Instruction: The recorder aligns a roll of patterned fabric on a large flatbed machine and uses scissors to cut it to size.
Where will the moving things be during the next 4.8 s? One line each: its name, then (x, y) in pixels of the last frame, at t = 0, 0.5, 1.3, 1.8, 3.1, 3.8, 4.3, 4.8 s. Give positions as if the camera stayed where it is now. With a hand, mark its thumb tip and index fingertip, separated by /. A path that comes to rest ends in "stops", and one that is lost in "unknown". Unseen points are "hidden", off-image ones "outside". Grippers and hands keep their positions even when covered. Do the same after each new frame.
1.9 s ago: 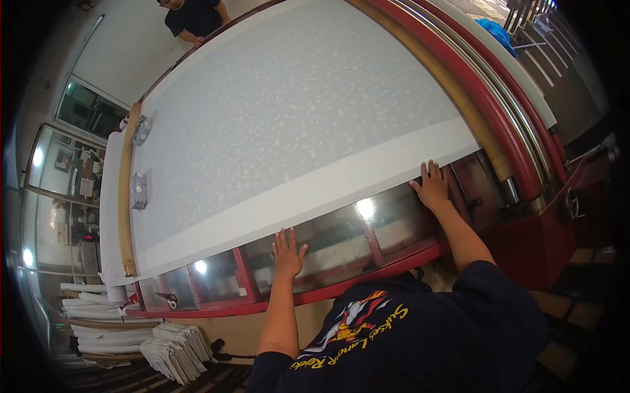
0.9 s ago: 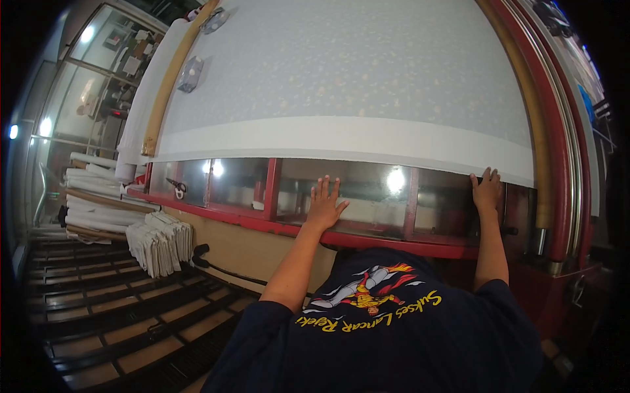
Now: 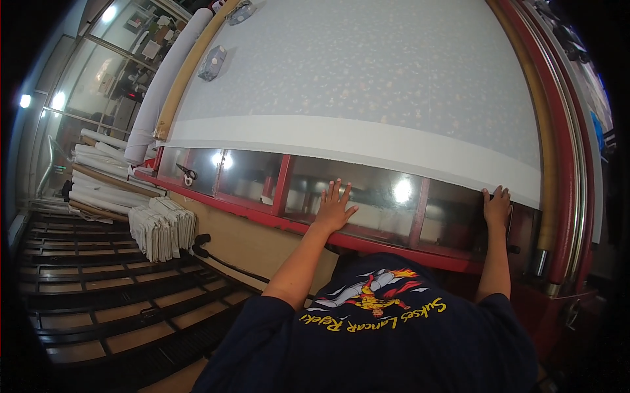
right hand: (486, 190)/(503, 187) (488, 190)/(505, 187) (490, 190)/(506, 187) (490, 192)/(508, 190) (494, 190)/(511, 188) (499, 189)/(514, 188) (501, 193)/(517, 193) (499, 192)/(516, 194)

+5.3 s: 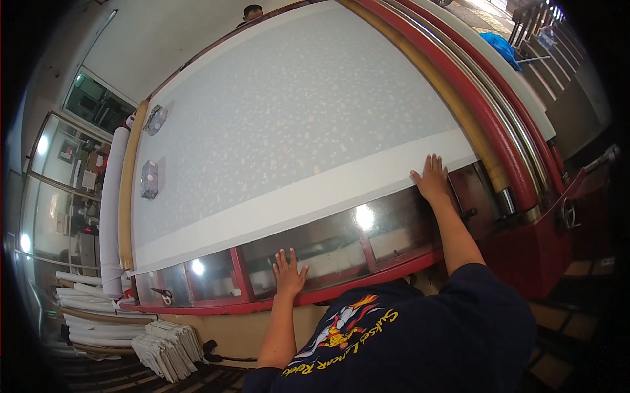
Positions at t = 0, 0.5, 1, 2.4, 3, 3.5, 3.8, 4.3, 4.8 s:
right hand: (414, 173)/(432, 156) (383, 188)/(399, 163) (375, 187)/(391, 162) (336, 262)/(325, 234) (330, 265)/(320, 238) (345, 265)/(336, 237) (325, 265)/(315, 232) (336, 268)/(329, 239) (367, 243)/(374, 212)

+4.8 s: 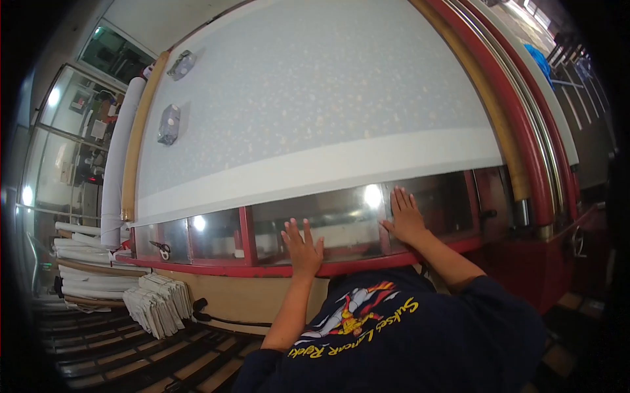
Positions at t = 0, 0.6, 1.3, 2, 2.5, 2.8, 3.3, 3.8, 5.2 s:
white fabric sheet: (305, 100) (305, 100) (305, 100) (305, 100) (305, 100) (305, 100) (305, 100) (305, 100) (240, 118)
left hand: (323, 238)/(304, 220) (335, 241)/(324, 220) (334, 245)/(323, 224) (340, 242)/(327, 219) (341, 246)/(330, 224) unknown
right hand: (383, 222)/(395, 192) (350, 237)/(351, 209) (342, 238)/(341, 207) (351, 237)/(352, 206) (361, 217)/(368, 181) (389, 216)/(402, 186) (347, 229)/(353, 194) (360, 213)/(368, 182) (371, 162)/(393, 149)

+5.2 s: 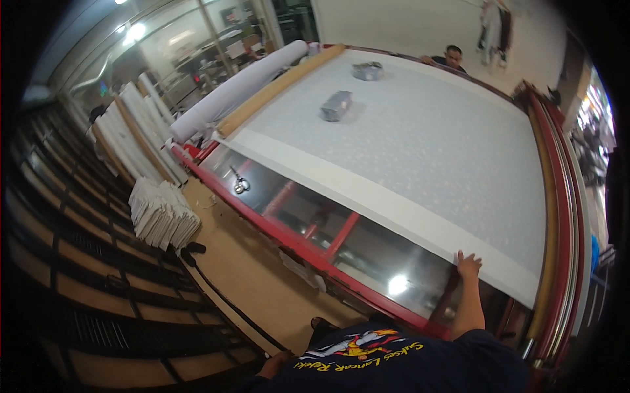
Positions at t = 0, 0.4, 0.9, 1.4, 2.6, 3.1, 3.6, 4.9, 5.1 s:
white fabric sheet: (413, 152) (389, 142) (357, 130) (315, 121) (266, 103) (273, 102) (278, 112) stops
left hand: (300, 353)/(294, 342) (267, 336)/(263, 332) (260, 354)/(256, 353) (199, 296)/(196, 296) (208, 133)/(210, 127) (230, 132)/(231, 126) (228, 131)/(231, 125) (216, 143)/(219, 146) (215, 141)/(217, 142)
right hand: (458, 251)/(474, 253) (414, 226)/(428, 232) (352, 198)/(370, 205) (282, 168)/(303, 167) (267, 187)/(283, 187) (258, 210)/(273, 217) (255, 206)/(273, 215) unknown

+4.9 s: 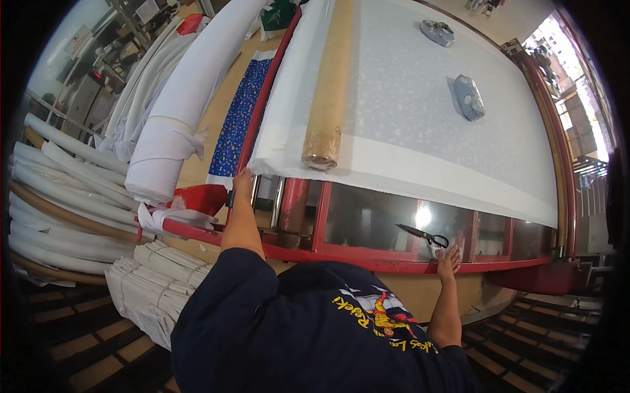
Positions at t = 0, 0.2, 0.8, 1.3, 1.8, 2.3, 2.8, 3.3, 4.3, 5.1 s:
left hand: (252, 165)/(250, 166) (247, 163)/(246, 160) (244, 163)/(241, 159) (241, 166)/(236, 161) (245, 157)/(240, 154) (255, 168)/(249, 151) (248, 160)/(250, 155) (248, 174)/(243, 175) (243, 166)/(245, 162) (291, 132)/(287, 120)

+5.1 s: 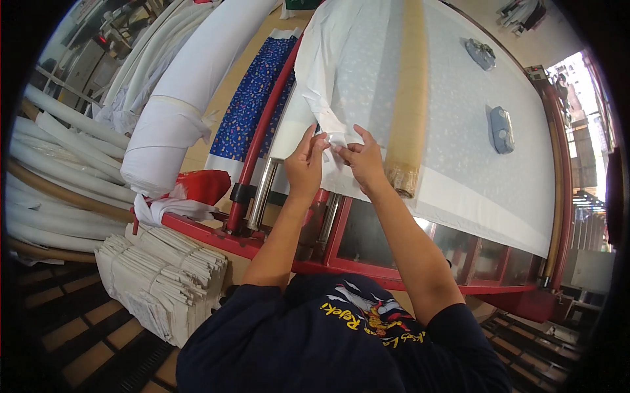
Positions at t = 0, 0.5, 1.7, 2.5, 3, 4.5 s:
white fabric sheet: (453, 133) (458, 134) (500, 170) (500, 170) (500, 170) (507, 185)
left hand: (319, 140)/(315, 124) (296, 93)/(299, 83) (399, 238)/(406, 215) (449, 310)/(441, 319) (449, 320)/(443, 312) (350, 135)/(340, 118)
right hand: (336, 149)/(353, 130) (354, 153)/(366, 128) (442, 245)/(442, 235) (448, 326)/(457, 323) (451, 326)/(453, 321) (392, 336)/(387, 330)

